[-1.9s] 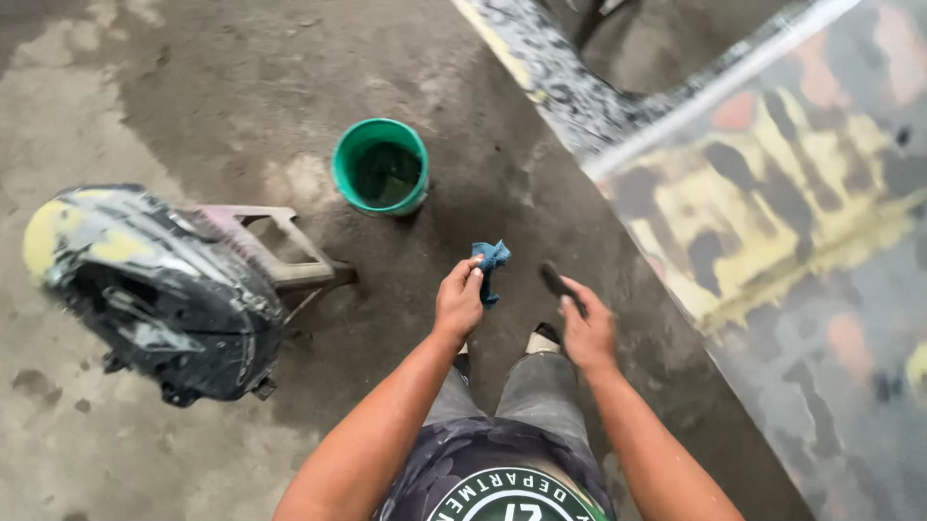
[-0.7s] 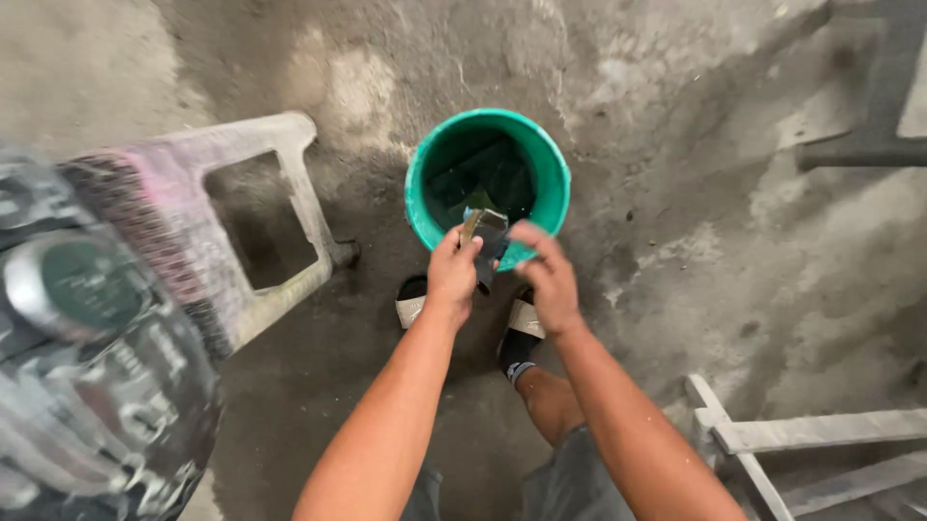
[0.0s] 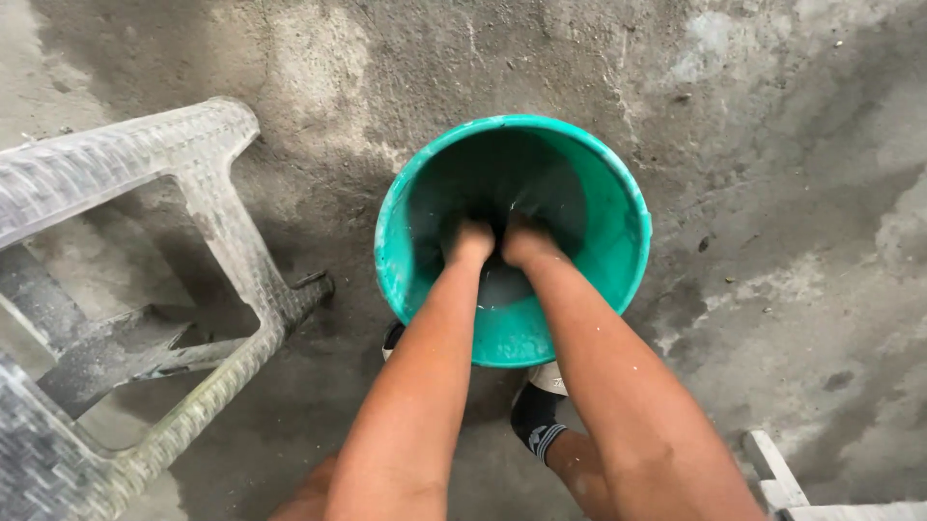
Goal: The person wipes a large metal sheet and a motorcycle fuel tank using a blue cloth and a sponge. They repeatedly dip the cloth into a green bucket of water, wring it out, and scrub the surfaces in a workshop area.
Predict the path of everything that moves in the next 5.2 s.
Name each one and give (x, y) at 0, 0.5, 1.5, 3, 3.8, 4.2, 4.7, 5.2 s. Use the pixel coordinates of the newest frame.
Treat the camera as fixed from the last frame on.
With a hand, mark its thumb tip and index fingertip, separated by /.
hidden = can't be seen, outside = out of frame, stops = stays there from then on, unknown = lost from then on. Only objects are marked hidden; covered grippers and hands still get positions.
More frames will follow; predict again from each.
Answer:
blue cloth: (523, 241) (509, 226) (566, 331) outside outside outside hidden outside
dark sanding sponge block: (481, 233) (464, 211) (568, 393) outside outside outside outside outside
left hand: (480, 214)/(476, 220) (466, 217)/(469, 210) (568, 439)/(559, 391) outside outside outside outside outside
right hand: (508, 234)/(506, 215) (530, 220)/(531, 201) (603, 307)/(560, 306) outside outside outside unknown

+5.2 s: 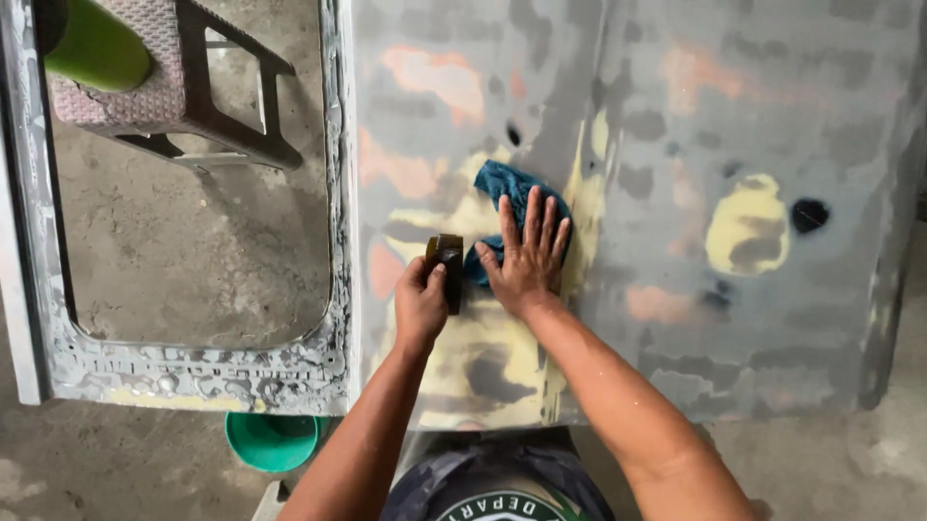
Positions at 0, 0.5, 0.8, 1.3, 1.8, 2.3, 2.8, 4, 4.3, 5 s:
blue cloth: (514, 214) (400, 178) (521, 225) (475, 240) (563, 87) (567, 59) stops
dark sanding sponge block: (445, 272) (372, 268) (397, 264) (389, 247) (432, 195) (474, 149) (431, 121) (423, 67) (505, 100) (510, 78)
left hand: (441, 264)/(446, 260) (364, 267)/(367, 262) (394, 261)/(388, 245) (394, 247)/(353, 221) (477, 259)/(443, 208) (503, 213)/(484, 162) (485, 157)/(432, 103) (484, 114)/(453, 62) (530, 168)/(517, 102) (542, 129)/(507, 57)
right hand: (481, 244)/(508, 194) (395, 234)/(379, 177) (512, 270)/(501, 215) (476, 282)/(456, 241) (524, 122)/(562, 63) (534, 89)/(580, 41) (534, 94)/(570, 44) (545, 109)/(563, 55) stops

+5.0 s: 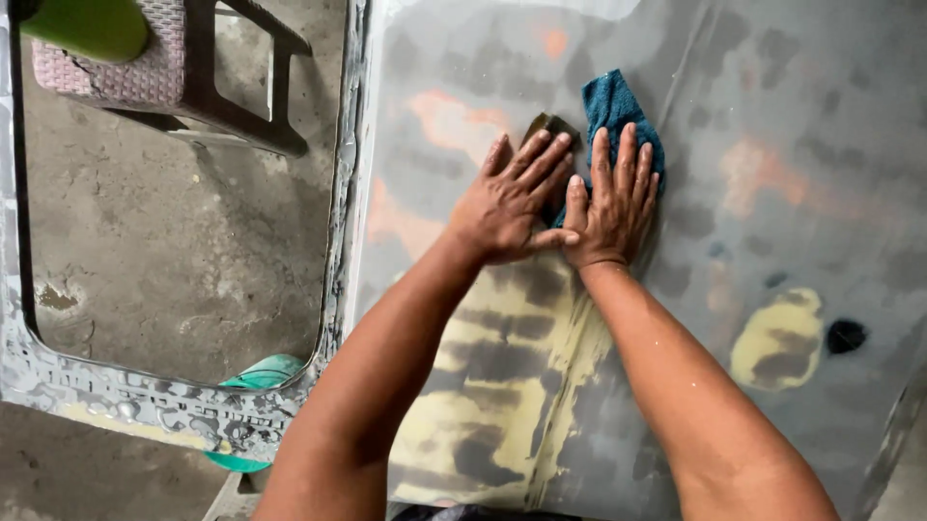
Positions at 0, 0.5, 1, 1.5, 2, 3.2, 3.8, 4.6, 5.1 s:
dark sanding sponge block: (546, 148) (460, 71) (401, 60) (546, 118) (441, 165) (459, 122) (410, 157) (395, 171) (478, 240)
left hand: (572, 212)/(546, 121) (515, 126)/(480, 63) (475, 78)/(410, 40) (573, 163)/(531, 89) (491, 221)/(451, 157) (525, 193)/(469, 116) (488, 218)/(452, 151) (479, 216)/(422, 160) (509, 289)/(462, 220)

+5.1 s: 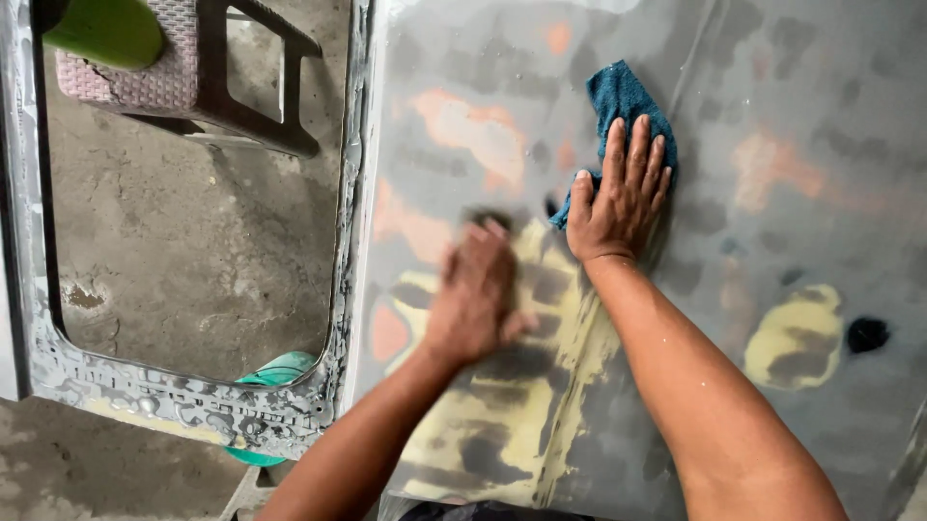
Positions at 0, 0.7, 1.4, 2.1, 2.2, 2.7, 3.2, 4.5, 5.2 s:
blue cloth: (624, 133) (625, 131) (625, 132) (625, 134) (611, 134) (651, 125) stops
dark sanding sponge block: (487, 240) (438, 183) (403, 184) (399, 176) (463, 183) (510, 148) (430, 58) (545, 204) (475, 175)
left hand: (518, 289)/(470, 221) (509, 234)/(456, 171) (484, 236)/(433, 180) (467, 208)/(411, 164) (527, 253)/(478, 175) (527, 221)/(521, 158) (506, 84)/(447, 42) (562, 283)/(553, 211) (538, 249)/(491, 167)
right hand: (582, 173)/(622, 118) (583, 172)/(624, 118) (582, 170)/(622, 117) (582, 174)/(620, 119) (570, 178)/(599, 119) (603, 158)/(653, 113) stops

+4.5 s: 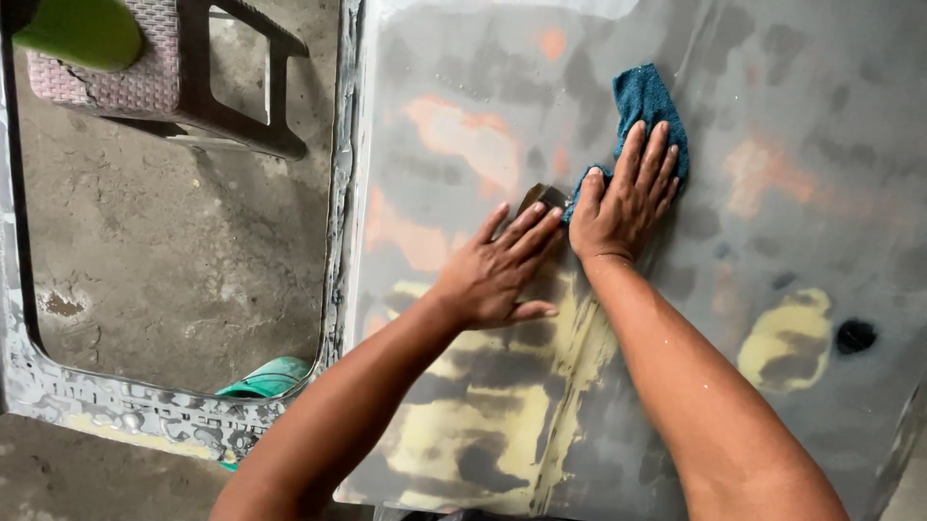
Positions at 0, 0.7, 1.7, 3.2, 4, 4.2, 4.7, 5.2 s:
blue cloth: (642, 133) (642, 133) (643, 135) (646, 132) (644, 138) (632, 118) (408, 140) (617, 168)
dark sanding sponge block: (537, 214) (467, 187) (424, 57) (458, 153) (407, 104) (462, 236) (365, 340) (378, 296)
left hand: (555, 295)/(545, 221) (532, 262)/(482, 179) (530, 111)/(482, 55) (504, 218)/(468, 151) (464, 133)/(421, 91) (492, 292)/(465, 230) (428, 372)/(380, 332) (441, 331)/(394, 283)
right hand: (595, 170)/(644, 121) (591, 169)/(643, 121) (598, 172)/(644, 123) (599, 171)/(647, 119) (596, 175)/(646, 125) (580, 157)/(622, 101) (393, 195)/(367, 147) (569, 206)/(611, 152)

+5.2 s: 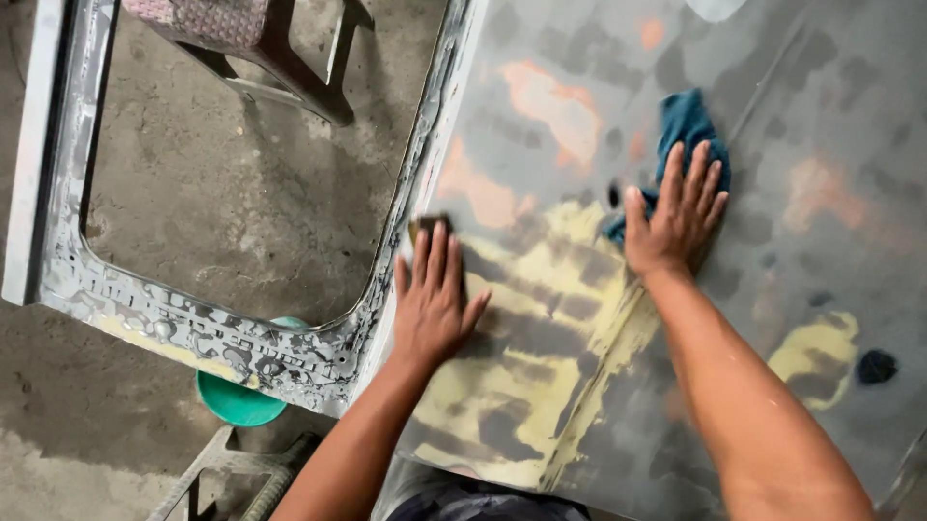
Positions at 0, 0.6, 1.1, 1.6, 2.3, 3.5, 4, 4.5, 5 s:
blue cloth: (684, 159) (679, 151) (675, 154) (679, 154) (677, 152) (677, 151) (676, 150) (678, 150) (434, 261)
dark sanding sponge block: (432, 245) (565, 242) (527, 189) (474, 168) (451, 177) (422, 280) (403, 308) (420, 280) (394, 348)
left hand: (486, 289)/(448, 235) (580, 328)/(582, 249) (542, 250)/(540, 190) (541, 225)/(492, 161) (523, 246)/(490, 186) (472, 337)/(439, 274) (453, 358)/(422, 294) (462, 345)/(436, 279) (442, 395)/(407, 343)
right hand: (630, 189)/(680, 144) (622, 178)/(673, 137) (621, 181)/(671, 139) (622, 182)/(672, 139) (623, 178)/(672, 137) (621, 179)/(672, 136) (622, 180)/(674, 136) (624, 178)/(673, 134) (419, 312)/(401, 271)

